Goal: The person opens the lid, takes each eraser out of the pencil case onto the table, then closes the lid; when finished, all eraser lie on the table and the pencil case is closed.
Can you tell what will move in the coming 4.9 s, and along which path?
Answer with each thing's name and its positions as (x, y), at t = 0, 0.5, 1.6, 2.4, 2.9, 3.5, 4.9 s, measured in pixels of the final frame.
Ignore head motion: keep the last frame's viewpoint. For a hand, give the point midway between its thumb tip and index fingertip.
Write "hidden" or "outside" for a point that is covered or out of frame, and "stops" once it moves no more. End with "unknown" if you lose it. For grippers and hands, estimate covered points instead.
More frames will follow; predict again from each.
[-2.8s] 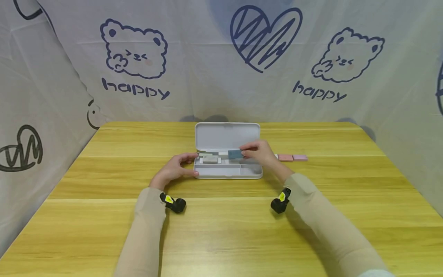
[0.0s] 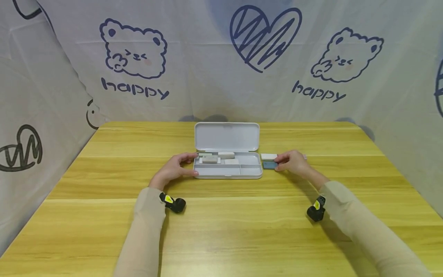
white eraser: (232, 162) (232, 162) (232, 162) (232, 162) (232, 161) (232, 161) (259, 155)
right hand: (271, 163) (267, 158) (238, 157) (235, 159) (235, 159) (235, 158) (262, 151)

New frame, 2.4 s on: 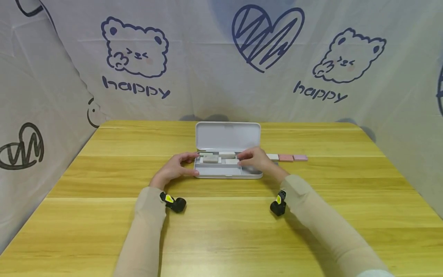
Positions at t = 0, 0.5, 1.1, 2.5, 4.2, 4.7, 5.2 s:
white eraser: (233, 162) (233, 161) (232, 161) (260, 155) (287, 165) stops
right hand: (235, 159) (235, 159) (236, 158) (263, 151) (289, 160) (289, 161) (284, 155)

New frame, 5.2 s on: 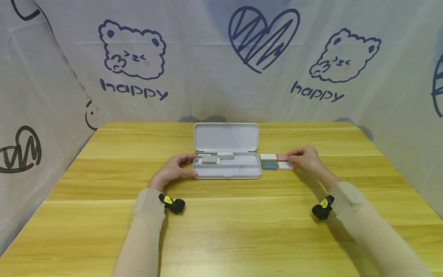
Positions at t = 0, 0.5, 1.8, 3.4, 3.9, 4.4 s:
white eraser: (226, 155) (226, 155) (225, 155) (227, 154) (234, 152) (247, 154)
right hand: (282, 155) (266, 151) (231, 155) (231, 150) (238, 148) (251, 149)

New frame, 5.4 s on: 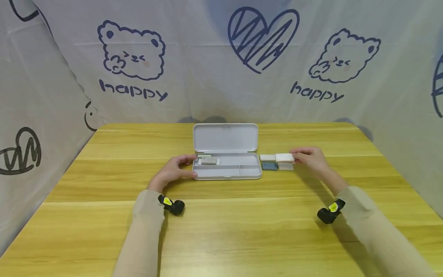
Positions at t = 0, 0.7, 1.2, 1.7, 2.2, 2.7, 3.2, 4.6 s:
white eraser: (284, 158) (303, 163) stops
right hand: (287, 153) (302, 159) (301, 161) (299, 162) (293, 154) (272, 148) (249, 148) (212, 159)

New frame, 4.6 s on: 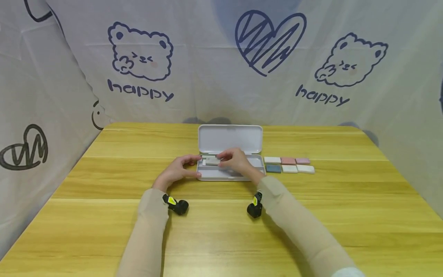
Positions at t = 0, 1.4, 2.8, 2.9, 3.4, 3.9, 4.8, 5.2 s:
gray eraser: (213, 162) (220, 160) (261, 159) (265, 160) (272, 167) (274, 175) stops
right hand: (217, 160) (223, 157) (264, 158) (266, 159) (275, 165) (276, 171) stops

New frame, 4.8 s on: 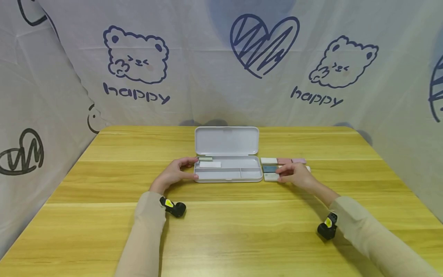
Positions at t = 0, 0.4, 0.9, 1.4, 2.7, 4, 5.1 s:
right hand: (273, 174) (273, 175) (270, 169) (258, 163) (218, 159) (217, 162) (216, 159)

